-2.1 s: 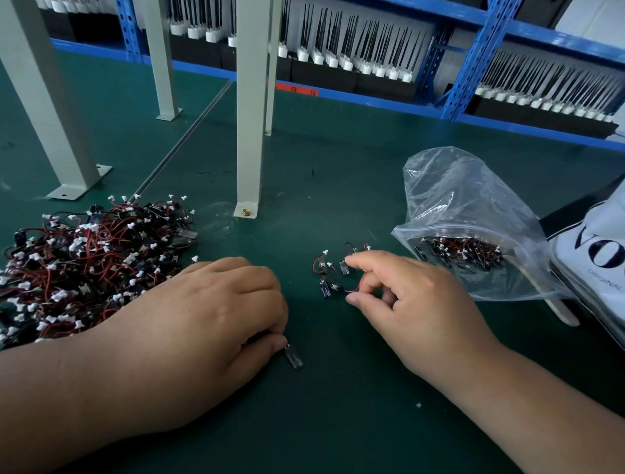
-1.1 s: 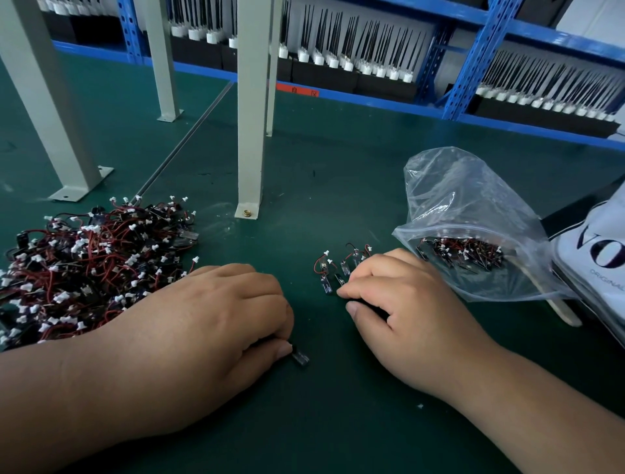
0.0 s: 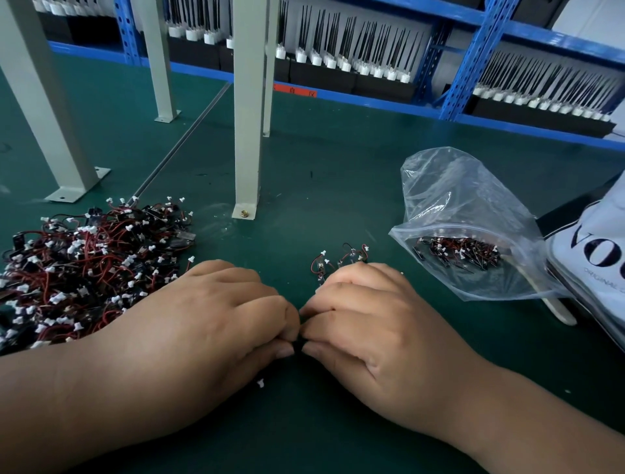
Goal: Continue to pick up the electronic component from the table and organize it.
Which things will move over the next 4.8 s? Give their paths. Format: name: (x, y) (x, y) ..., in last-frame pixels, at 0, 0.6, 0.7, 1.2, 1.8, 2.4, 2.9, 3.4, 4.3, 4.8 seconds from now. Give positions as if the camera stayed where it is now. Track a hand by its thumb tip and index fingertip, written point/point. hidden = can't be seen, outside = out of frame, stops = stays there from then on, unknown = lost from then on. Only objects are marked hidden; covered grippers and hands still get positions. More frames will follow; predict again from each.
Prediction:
small black component with red wire: (297, 344) (359, 255) (362, 257) (356, 264) stops
small black component with red wire: hidden hidden hidden (281, 326) (278, 333) (279, 329) (281, 326) (297, 347) (354, 295) (376, 267)
left hand: (295, 347)/(288, 342) (272, 356)/(262, 330) (264, 356)/(250, 337) (278, 324)/(264, 330) (275, 341)/(275, 332) (281, 323)/(269, 329) (277, 328)/(280, 326) (252, 356)/(254, 350) (279, 337)/(270, 340) (282, 343)/(280, 344)
right hand: (304, 333)/(307, 329) (379, 263)/(378, 278) (381, 261)/(379, 277) (364, 270)/(380, 290) (388, 289)/(367, 287) (389, 285)/(367, 286) (378, 278)/(361, 269) (301, 346)/(304, 351) (371, 297)/(381, 317) (386, 261)/(399, 284)

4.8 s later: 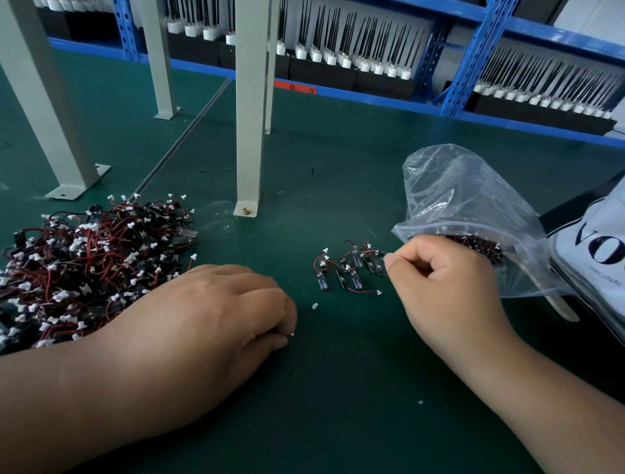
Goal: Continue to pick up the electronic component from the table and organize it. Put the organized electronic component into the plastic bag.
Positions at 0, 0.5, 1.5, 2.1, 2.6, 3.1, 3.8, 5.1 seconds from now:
clear plastic zip bag: (469, 222) (469, 222) (469, 222) (469, 222) (469, 222) (469, 222) (469, 222) (465, 208)
left hand: (286, 341)/(284, 342) (283, 359)/(306, 336) (270, 370)/(282, 352) (279, 349)/(304, 337) (277, 348)/(301, 337) (273, 351)/(295, 346) (279, 350)/(305, 342) (281, 348)/(308, 337)
right hand: (389, 259)/(402, 282) (343, 293)/(336, 270) (398, 258)/(394, 273) (395, 259)/(377, 255) (406, 266)/(378, 243) (346, 287)/(352, 226) (299, 259)/(319, 263) (455, 217)/(455, 229)

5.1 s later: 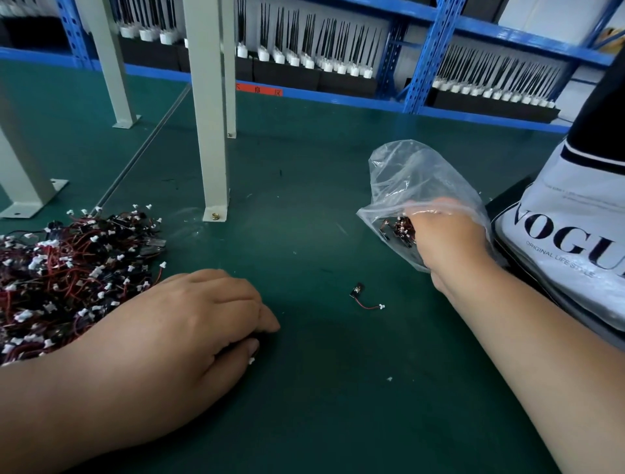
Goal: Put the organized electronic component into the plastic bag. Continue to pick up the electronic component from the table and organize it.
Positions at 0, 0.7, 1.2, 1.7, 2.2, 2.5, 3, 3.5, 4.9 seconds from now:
large pile of wired components: (68, 278) (68, 278) (68, 278) (68, 278) (68, 278) (68, 278) (68, 278) (88, 328) (96, 334)
small black component with red wire: hidden hidden hidden hidden hidden (252, 336) (243, 325) (233, 309) (246, 284)
left hand: (256, 343)/(281, 331) (254, 345)/(279, 333) (244, 327)/(252, 309) (244, 323)/(248, 319) (247, 325)/(253, 320) (249, 329)/(259, 324) (215, 293)/(221, 278) (184, 265)/(169, 245) (181, 253)/(168, 245)
right hand: (415, 207)/(415, 218) (390, 226)/(407, 242) (347, 293)/(387, 301) (428, 255)/(409, 248) (381, 262)/(383, 265) (273, 295)/(284, 301) (247, 320)/(249, 311) (244, 301)/(259, 308) (257, 278)/(269, 290)

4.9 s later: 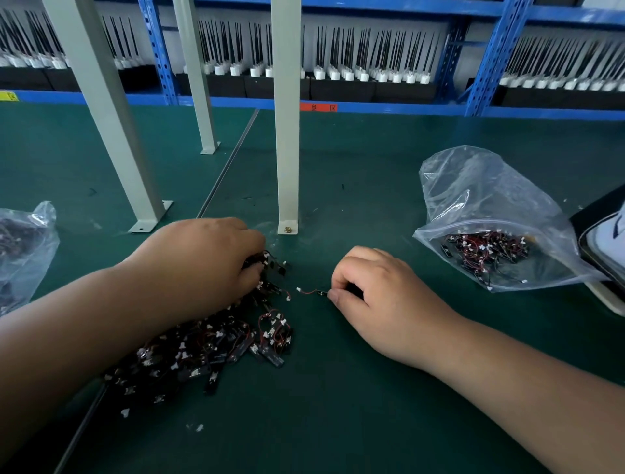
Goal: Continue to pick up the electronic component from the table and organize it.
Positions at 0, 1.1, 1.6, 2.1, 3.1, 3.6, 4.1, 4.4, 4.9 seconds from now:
large pile of wired components: (205, 327) (222, 327) (218, 336) (193, 280) stops
small bunch of wired components: (269, 266) (321, 282) (325, 298) (340, 293) (354, 287) (385, 276) (372, 306) (364, 328) (364, 328)
small black component with red wire: (320, 292) hidden hidden hidden hidden (361, 269) (349, 257) (358, 235) (371, 220)
left hand: (266, 262)/(253, 256) (330, 275)/(333, 258) (304, 312)/(314, 278) (350, 351)/(331, 281) (346, 306)/(335, 258) (289, 277)/(273, 283) (374, 292)/(351, 209) (353, 254)/(340, 232) (388, 302)/(363, 234)
right hand: (330, 287)/(341, 298) (329, 304)/(334, 264) (307, 370)/(318, 231) (330, 298)/(334, 289) (334, 292)/(334, 261) (375, 273)/(378, 278) (356, 266)/(364, 274) (357, 244)/(364, 259) (365, 232)/(369, 236)

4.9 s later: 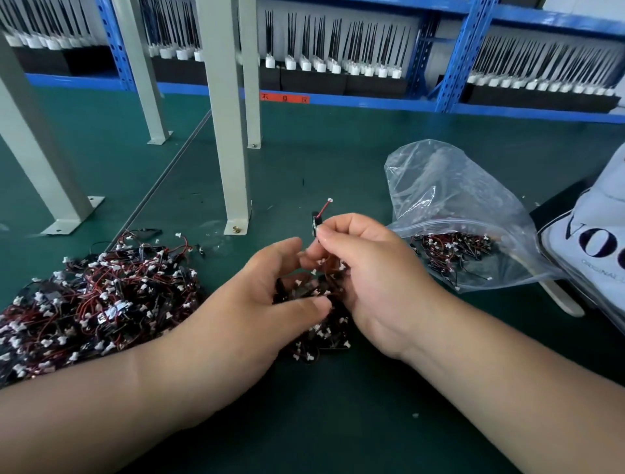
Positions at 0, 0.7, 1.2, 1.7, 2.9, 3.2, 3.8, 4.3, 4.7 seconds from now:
small black component with red wire: (317, 220) (294, 254) (293, 254) (298, 249) (304, 264) (326, 240) (326, 268) hidden hidden
small black component with red wire: hidden hidden hidden (284, 262) (292, 269) (307, 269) stops
left hand: (330, 315)/(310, 236) (297, 276)/(318, 254) (287, 266)/(310, 261) (282, 260)/(292, 269) (287, 268)/(296, 264) (293, 280)/(296, 255) (301, 286)/(303, 300) (322, 307)/(303, 273) (326, 313)/(296, 304)
right hand: (312, 233)/(314, 239) (295, 263)/(297, 275) (296, 265)/(300, 278) (302, 258)/(309, 277) (303, 269)/(302, 269) (341, 234)/(334, 243) (352, 269)/(329, 261) (345, 271)/(319, 261) (341, 278)/(303, 268)

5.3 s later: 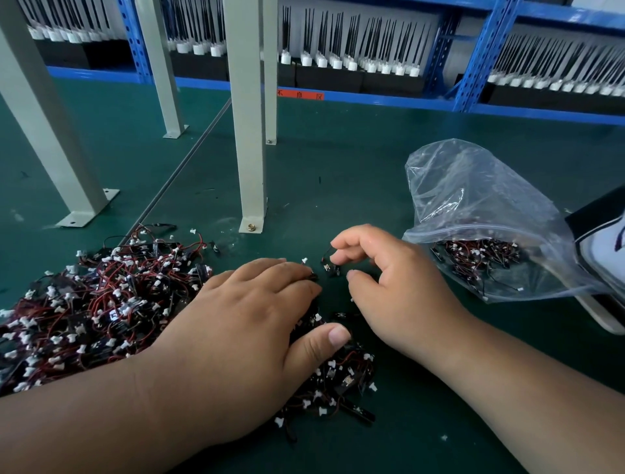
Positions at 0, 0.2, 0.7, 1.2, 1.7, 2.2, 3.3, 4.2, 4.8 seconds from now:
small bunch of wired components: (333, 373) (333, 373) (333, 355) (332, 348) (329, 347) (329, 347) (327, 344) (331, 353) (331, 353)
small black component with red wire: (329, 266) (327, 265) (316, 268) stops
small black component with red wire: hidden hidden hidden hidden hidden hidden (324, 306) (344, 269) (343, 271)
left hand: (347, 324)/(332, 279) (339, 326)/(333, 267) (368, 368)/(355, 327) (339, 345)/(341, 323) (325, 335)/(332, 322) (325, 333)/(332, 321) (301, 323)/(318, 318) (327, 313)/(305, 321) (332, 315)/(300, 329)
right hand: (357, 275)/(330, 247) (353, 276)/(326, 259) (353, 273)/(332, 262) (352, 279)/(319, 257) (364, 277)/(333, 253) (350, 274)/(325, 251) (327, 303)/(324, 295) (348, 248)/(360, 258) (354, 242)/(373, 269)

